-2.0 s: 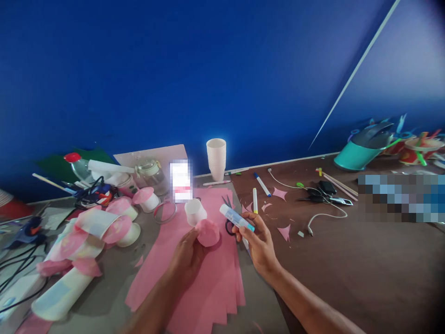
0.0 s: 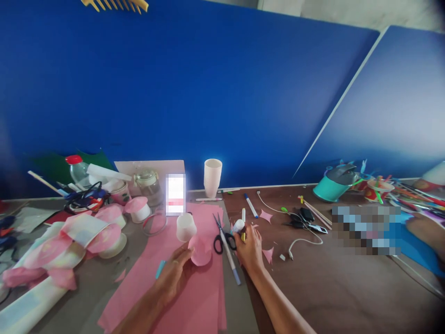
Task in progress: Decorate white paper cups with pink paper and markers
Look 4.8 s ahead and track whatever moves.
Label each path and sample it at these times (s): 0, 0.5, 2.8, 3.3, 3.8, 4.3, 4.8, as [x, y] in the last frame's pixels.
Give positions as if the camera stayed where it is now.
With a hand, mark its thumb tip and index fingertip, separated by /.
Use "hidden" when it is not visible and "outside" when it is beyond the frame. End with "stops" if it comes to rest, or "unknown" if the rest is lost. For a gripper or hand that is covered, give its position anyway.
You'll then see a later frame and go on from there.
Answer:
pink paper circle: [200, 250] [200, 250] [208, 248] [200, 212] [187, 229] [178, 229] [179, 228]
blue glue stick: [238, 226] [237, 224] [212, 203] stops
small white paper cup: [186, 226] [186, 226] [186, 226] [186, 226] [186, 232] [183, 240] [183, 239]
left hand: [200, 246]/[202, 241] [199, 246]/[201, 243] [184, 245]/[198, 238] [179, 239]/[170, 225] [187, 242]/[184, 225] [184, 242]/[185, 230] [186, 239]/[184, 235]
right hand: [236, 230]/[237, 228] [235, 228]/[236, 226] [209, 240]/[218, 253] [206, 201]/[203, 208] [189, 229]/[183, 231] [185, 237]/[176, 233] [182, 227]/[178, 214]

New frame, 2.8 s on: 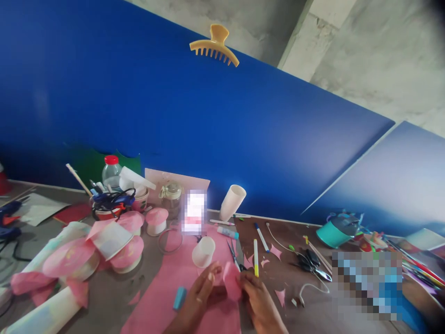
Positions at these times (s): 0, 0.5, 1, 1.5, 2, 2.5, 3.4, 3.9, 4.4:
pink paper circle: [232, 280] [223, 237] [213, 254] [204, 253] stops
small white paper cup: [204, 251] [204, 251] [203, 255] [200, 264] [202, 263] [205, 262] hidden hidden [207, 266]
left hand: [212, 273]/[220, 265] [198, 263]/[190, 244] [202, 266]/[200, 246] [200, 266]/[203, 253] [203, 263]/[202, 258] stops
right hand: [235, 272]/[240, 288] [231, 227]/[226, 233] [214, 255]/[209, 256] [210, 263]/[203, 258] [208, 252]/[204, 235] [205, 256]/[208, 235] [205, 259]/[206, 236] [202, 253]/[200, 240] [214, 247]/[215, 232]

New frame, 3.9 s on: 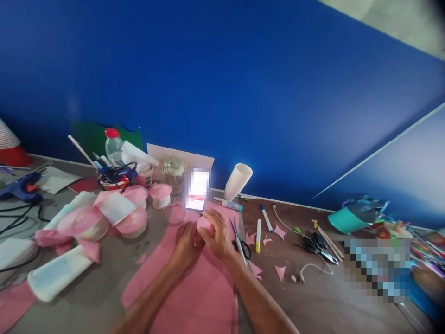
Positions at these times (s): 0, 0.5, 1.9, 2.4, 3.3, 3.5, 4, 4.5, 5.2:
white marker with light blue end: [241, 250] hidden [253, 266] [259, 258] [245, 266] [243, 266] [240, 264] [242, 267] [239, 265]
right hand: [202, 227]/[201, 215] [214, 222]/[217, 208] [248, 252]/[238, 236] [255, 258]/[252, 241] [236, 258]/[226, 247] [232, 256]/[227, 248] [229, 254]/[224, 251] [231, 257]/[227, 252] [228, 254]/[222, 251]

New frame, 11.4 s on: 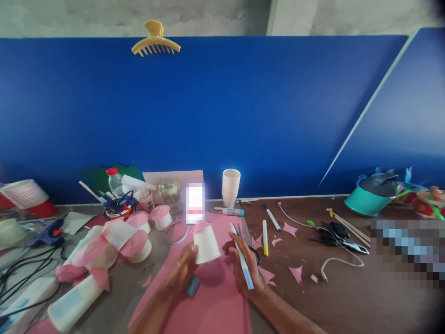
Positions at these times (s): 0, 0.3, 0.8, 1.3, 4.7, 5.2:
pink paper circle: [202, 227] [213, 231] [225, 238] [223, 237] [178, 220] [190, 223]
small white paper cup: [207, 245] [209, 251] [217, 258] [215, 259] [188, 232] [197, 237]
white marker with light blue end: [243, 260] [249, 251] [244, 245] [242, 250] [230, 254] [234, 261]
blue glue stick cap: [193, 287] [193, 287] [193, 287] [193, 287] [217, 244] [228, 218]
left hand: [198, 243]/[210, 245] [203, 245]/[213, 244] [213, 246]/[219, 254] [213, 246]/[217, 255] [185, 233]/[187, 235] unknown
right hand: [230, 248]/[228, 235] [237, 239]/[235, 226] [238, 239]/[228, 226] [233, 247]/[224, 228] [223, 249]/[218, 238] [224, 256]/[226, 237]

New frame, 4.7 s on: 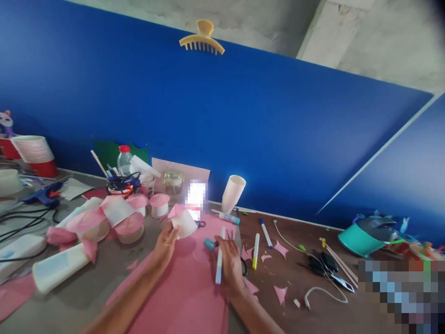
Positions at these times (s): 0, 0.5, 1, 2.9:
pink paper circle: [177, 211] [188, 216] [199, 223] [203, 222]
small white paper cup: [184, 225] [192, 231] [200, 239] [201, 239]
white marker with light blue end: [220, 256] [225, 264] [224, 279] [221, 290]
blue glue stick cap: [209, 244] [225, 221] stops
right hand: [215, 250]/[212, 238] [215, 256]/[222, 238] [215, 276]/[212, 250] [208, 276]/[202, 269]

